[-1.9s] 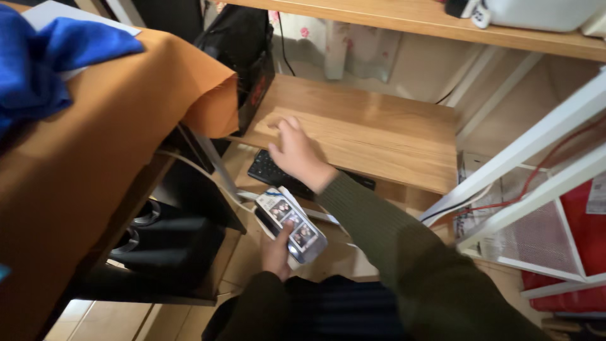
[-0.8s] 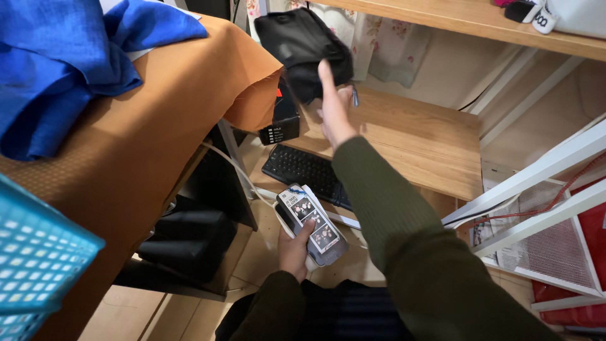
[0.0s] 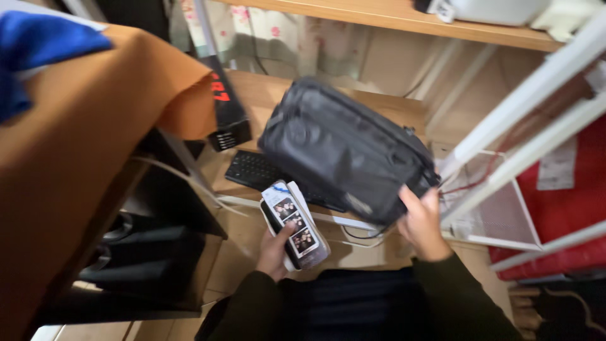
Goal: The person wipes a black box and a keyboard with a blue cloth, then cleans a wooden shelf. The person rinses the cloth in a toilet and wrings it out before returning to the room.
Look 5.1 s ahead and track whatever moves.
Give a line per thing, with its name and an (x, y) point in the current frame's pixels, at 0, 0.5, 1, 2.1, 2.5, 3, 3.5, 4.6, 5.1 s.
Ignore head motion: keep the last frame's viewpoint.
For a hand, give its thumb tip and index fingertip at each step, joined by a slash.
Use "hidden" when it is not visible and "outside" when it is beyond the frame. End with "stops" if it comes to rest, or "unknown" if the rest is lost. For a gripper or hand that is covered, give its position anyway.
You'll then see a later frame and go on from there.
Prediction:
bundle of photo strip and patterned pouch: (294, 225) (325, 247) hidden hidden (254, 275) (294, 263) hidden hidden hidden
black zippered bag: (346, 152) (426, 230) (353, 239) (254, 238) (274, 216) hidden hidden hidden hidden
black CR7 box: (223, 104) (223, 104) (223, 104) (219, 78) (273, 113) (517, 102) hidden hidden hidden
blue cloth: (33, 52) (33, 52) (33, 52) (33, 52) (33, 52) (33, 52) (33, 52) (33, 52) outside
left hand: (291, 225)/(293, 216) (313, 241)/(340, 232) (287, 212)/(315, 203) (222, 242)/(246, 230) (257, 260)/(279, 249) (301, 336)/(307, 239) unknown
right hand: (402, 188)/(417, 159) (437, 278)/(466, 252) (349, 259)/(329, 212) (195, 137)/(221, 77) (311, 151)/(318, 124) (562, 106)/(467, 104) unknown

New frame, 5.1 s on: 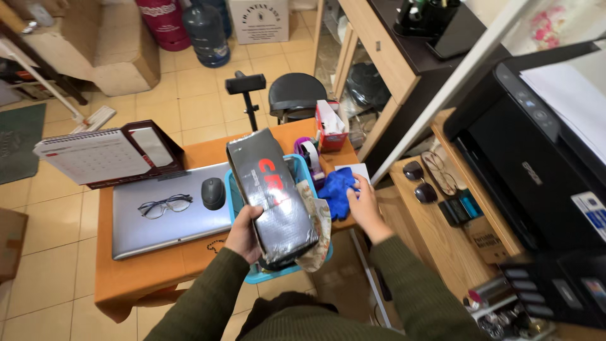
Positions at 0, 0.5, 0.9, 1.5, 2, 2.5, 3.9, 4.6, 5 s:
black CR7 box: (272, 197) (270, 205) (341, 241) (393, 296) outside outside outside outside outside
blue cloth: (337, 191) (372, 186) (396, 213) outside outside outside outside outside outside
left hand: (259, 208)/(274, 198) (247, 222)/(264, 200) (314, 245)/(343, 234) (383, 279)/(409, 301) outside outside outside outside outside
right hand: (343, 194)/(356, 169) (390, 192)/(393, 185) (420, 211)/(422, 168) outside outside outside outside outside outside

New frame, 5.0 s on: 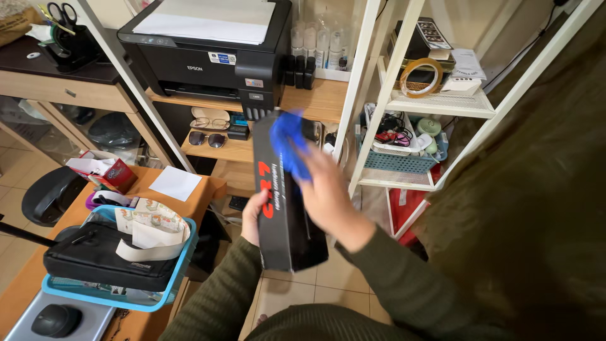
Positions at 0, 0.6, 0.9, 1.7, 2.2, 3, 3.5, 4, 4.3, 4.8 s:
black CR7 box: (287, 194) (256, 200) (119, 259) (86, 245) (295, 178) (391, 229) (384, 232) (371, 227) (372, 224) (380, 207)
blue cloth: (290, 144) (277, 177) (254, 245) (176, 196) stops
left hand: (263, 192)/(284, 187) (221, 206)/(238, 191) (82, 283)/(99, 257) (74, 273)/(92, 258) (300, 199)/(292, 183) (376, 235)/(374, 238) (370, 255)/(365, 244) (362, 244)/(357, 233) (365, 236)/(360, 226) (377, 226)/(372, 215)
right hand: (299, 174)/(294, 147) (277, 196)/(273, 187) (242, 229)/(231, 219) (180, 178)/(186, 169) (293, 222)/(308, 194) (394, 258)/(393, 242) (385, 251)/(390, 241) (372, 248)/(378, 241) (374, 241)/(379, 233) (384, 217)/(385, 212)

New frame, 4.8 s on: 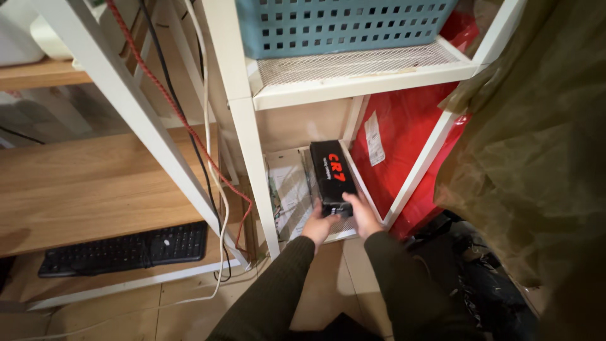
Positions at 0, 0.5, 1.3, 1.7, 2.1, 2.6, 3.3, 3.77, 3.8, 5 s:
black keyboard: (123, 252) (123, 252) (122, 250) (113, 254) (88, 278) hidden hidden hidden hidden hidden
small white scrap: hidden (160, 245) (160, 245) (148, 249) (79, 277) hidden hidden hidden hidden hidden
left hand: (339, 216)/(324, 198) (218, 307)/(220, 311) (192, 241)/(197, 242) (186, 247)/(187, 246) (133, 299)/(138, 292) unknown
right hand: (347, 195)/(346, 184) (317, 250)/(320, 246) (289, 313)/(288, 302) (286, 315)/(284, 304) outside outside unknown

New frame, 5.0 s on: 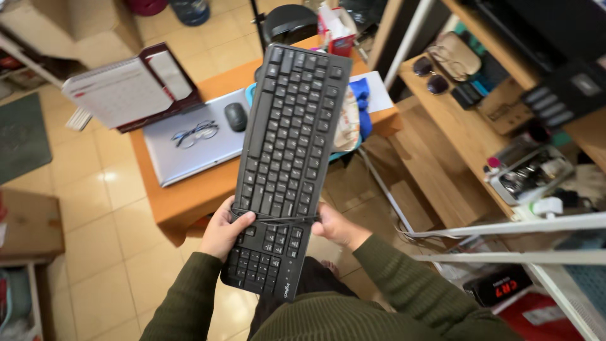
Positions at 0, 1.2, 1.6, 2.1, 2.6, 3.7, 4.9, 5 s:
blue cloth: (362, 106) (362, 106) (362, 106) (356, 92) (411, 92) (278, 271) (116, 296) (62, 283)
black keyboard: (286, 172) (263, 212) (268, 199) (236, 215) (260, 194) (359, 206) (198, 259) (173, 263)
left hand: (251, 215)/(251, 197) (220, 263)/(195, 208) (217, 258)/(207, 216) (211, 277)/(187, 250) (228, 261)/(210, 227) (295, 248)/(301, 207) (163, 338)/(156, 296) outside/(133, 301)
right hand: (308, 228)/(292, 202) (241, 203)/(228, 209) (293, 221)/(291, 229) (354, 106)/(365, 91) (432, 93)/(434, 82) (320, 268)/(287, 241) (188, 209)/(150, 175) (174, 223)/(110, 190)

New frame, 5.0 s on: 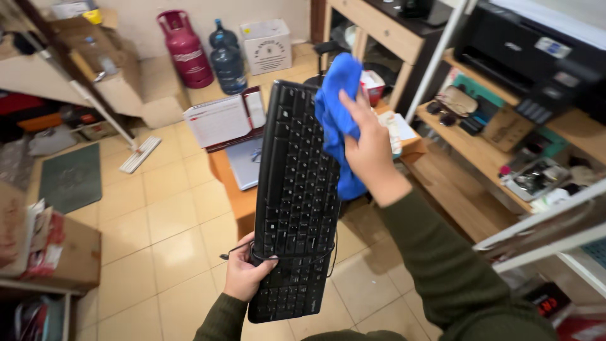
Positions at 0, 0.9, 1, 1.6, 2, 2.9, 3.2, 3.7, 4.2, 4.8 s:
blue cloth: (339, 118) (159, 234) (164, 262) (150, 194) (175, 194) (211, 170) (227, 277) (198, 297) (242, 242) (250, 236)
black keyboard: (298, 201) (217, 214) (223, 210) (234, 210) (219, 196) (237, 189) (216, 194) (205, 177) (219, 196) (221, 189)
left hand: (274, 260)/(266, 232) (203, 273)/(193, 250) (205, 272)/(196, 250) (230, 276)/(226, 263) (222, 261)/(219, 248) (232, 251)/(231, 237) (220, 244)/(219, 232) (217, 225)/(212, 213) (223, 227)/(223, 218) (232, 226)/(228, 215)
right hand: (350, 127)/(342, 93) (248, 243)/(219, 221) (235, 237)/(220, 229) (206, 204)/(171, 192) (260, 182)/(231, 166) (270, 176)/(245, 152) (314, 257)/(287, 248) (280, 281)/(263, 271) (286, 219)/(270, 197) (300, 221)/(279, 201)

